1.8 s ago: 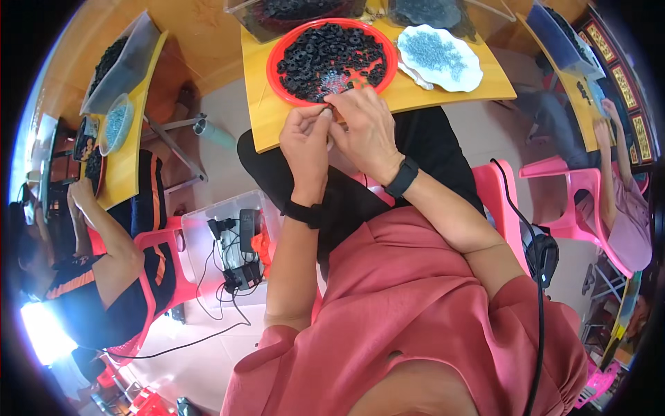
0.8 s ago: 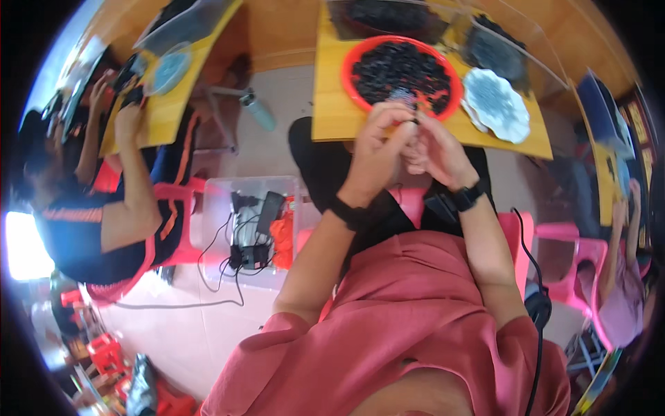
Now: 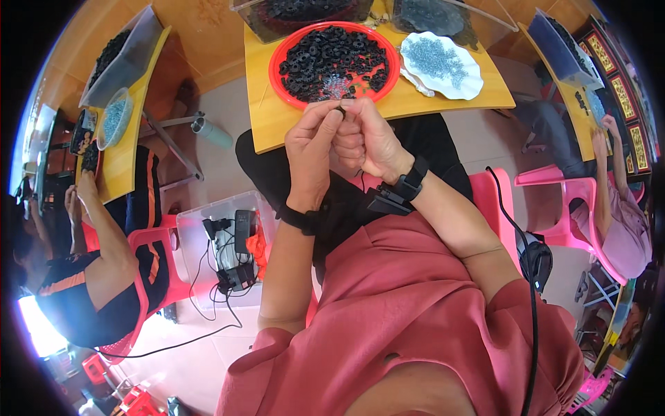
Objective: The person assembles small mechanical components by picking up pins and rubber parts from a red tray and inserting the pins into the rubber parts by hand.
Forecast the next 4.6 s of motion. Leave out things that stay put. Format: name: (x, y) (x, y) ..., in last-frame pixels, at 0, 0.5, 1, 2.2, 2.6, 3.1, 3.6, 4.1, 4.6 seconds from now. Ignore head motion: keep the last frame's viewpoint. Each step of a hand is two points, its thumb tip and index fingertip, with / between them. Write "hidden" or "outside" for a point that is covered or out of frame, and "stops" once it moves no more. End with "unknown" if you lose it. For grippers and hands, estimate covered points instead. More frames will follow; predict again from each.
small black rubber part: hidden hidden hidden hidden hidden (374, 53) (358, 55) (337, 77) (293, 103)
left hand: (336, 116)/(341, 105) (323, 109)/(339, 98) (287, 104)/(314, 102) (285, 122)/(299, 122) (289, 122)/(295, 125) (282, 125)/(286, 129) (294, 129)/(297, 131) (322, 80)/(327, 80) (288, 100)/(293, 91)
right hand: (345, 99)/(365, 128) (343, 98)/(361, 130) outside (615, 145)/(492, 102) (367, 58)/(361, 63) (375, 58)/(378, 50) (362, 59)/(361, 53) (354, 77)/(348, 70) (360, 80)/(359, 82)

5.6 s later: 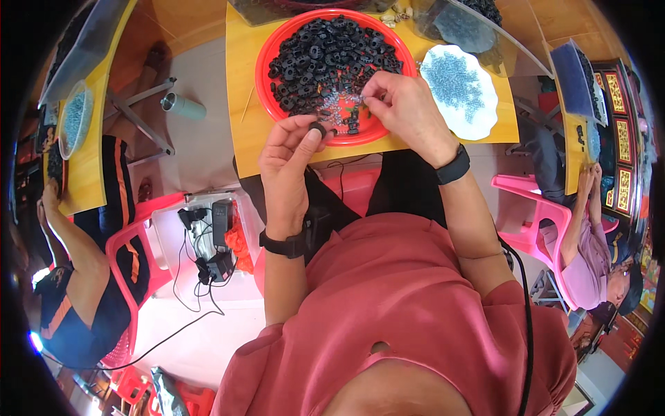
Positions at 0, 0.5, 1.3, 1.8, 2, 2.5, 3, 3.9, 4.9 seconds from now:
tiny metal pin: hidden hidden hidden hidden hidden hidden hidden (321, 116) (332, 126)
left hand: (317, 134)/(314, 118) (317, 134)/(315, 123) (319, 133)/(317, 125) (304, 133)/(303, 118) (300, 132)/(304, 116) (303, 132)/(307, 118) (305, 131)/(309, 117) (309, 131)/(310, 118) (319, 134)/(322, 124)
right hand: (373, 100)/(372, 98) (377, 102)/(366, 82) (349, 128)/(330, 101) (340, 127)/(331, 106) (398, 73)/(397, 73) (382, 88)/(380, 81) (356, 99)/(344, 87) (329, 119)/(318, 110) (342, 133)/(344, 129)

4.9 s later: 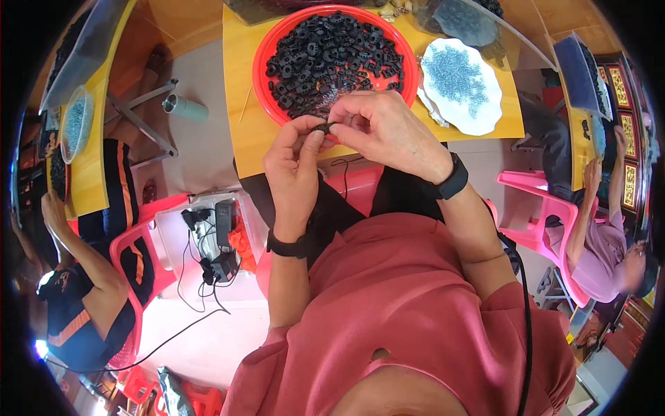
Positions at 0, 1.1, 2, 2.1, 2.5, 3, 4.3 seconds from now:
right hand: (341, 130)/(343, 126) (337, 128)/(335, 132) (339, 131)/(341, 131) (338, 131)/(340, 131) (339, 128)/(342, 127) (335, 128)/(338, 123) (337, 114)/(334, 113)

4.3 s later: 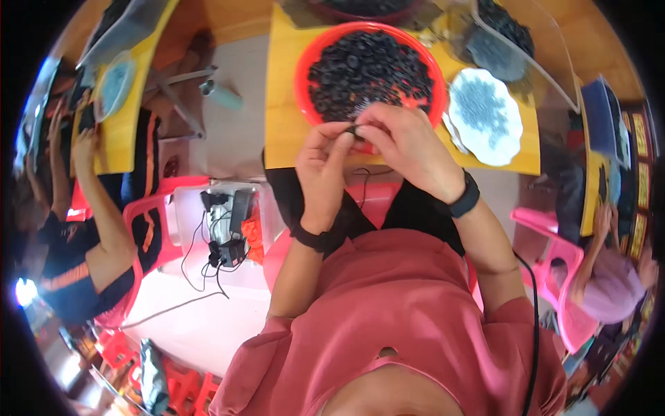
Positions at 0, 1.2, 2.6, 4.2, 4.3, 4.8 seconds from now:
small black rubber part: (353, 131) (343, 123) (355, 130) stops
left hand: (348, 135)/(349, 126) (339, 123)/(346, 111) (352, 137)/(354, 122) (352, 135)/(351, 133) stops
right hand: (368, 129)/(366, 127) outside (372, 132)/(374, 127) (368, 134)/(368, 134) stops

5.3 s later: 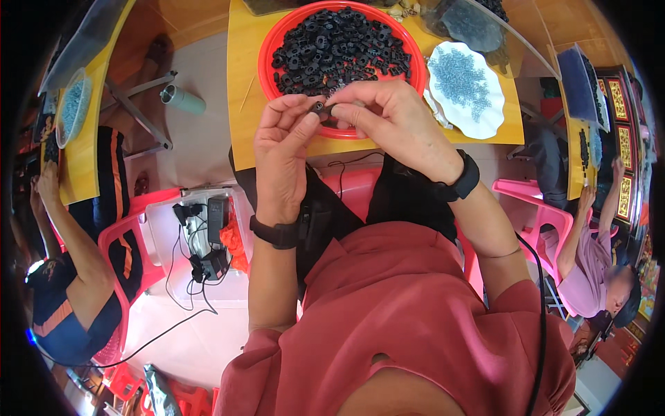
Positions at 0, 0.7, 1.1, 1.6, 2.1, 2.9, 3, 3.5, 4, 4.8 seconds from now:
small black rubber part: (320, 110) (328, 115) (333, 119) (330, 114) (329, 115) (328, 114) (329, 113) (329, 109) (329, 114) (328, 124)
left hand: (310, 115)/(302, 98) (329, 123)/(322, 105) (332, 125)/(327, 112) (326, 122)/(327, 107) (324, 122)/(323, 110) (326, 120)/(310, 101) (328, 119)/(312, 101) (326, 116)/(325, 107) (321, 119)/(324, 111) (335, 129)/(333, 118)
right hand: (345, 110)/(338, 107) (347, 110)/(343, 109) (348, 115)/(343, 112) (350, 108)/(349, 113) (346, 123)/(348, 119) (332, 127)/(329, 98) (334, 126)/(332, 101) (332, 125)/(330, 96) (321, 136)/(322, 101) (344, 108)/(343, 146)

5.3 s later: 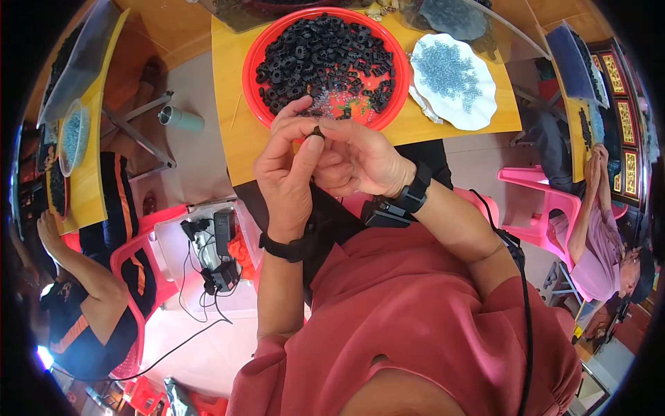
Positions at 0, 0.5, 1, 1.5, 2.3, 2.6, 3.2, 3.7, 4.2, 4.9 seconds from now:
small black rubber part: (317, 132) (317, 124) (324, 125) (324, 127) (324, 126) (324, 127) (332, 129) (322, 124) (325, 124) (339, 133)
left hand: (318, 137)/(318, 127) (309, 130)/(316, 118) (321, 132)/(325, 123) (319, 133)/(324, 117) (315, 130)/(319, 115) (314, 133)/(320, 116) (324, 134)/(326, 118) (316, 131)/(320, 115) (320, 130)/(320, 117) (336, 139)/(342, 125)
right hand: (324, 116)/(330, 156) (325, 110)/(334, 148) (326, 109)/(342, 149) (328, 106)/(356, 144) (332, 106)/(355, 148) (332, 106)/(353, 148) (337, 109)/(366, 145) (356, 108)/(362, 116) (342, 105)/(338, 137) (346, 111)/(359, 150)

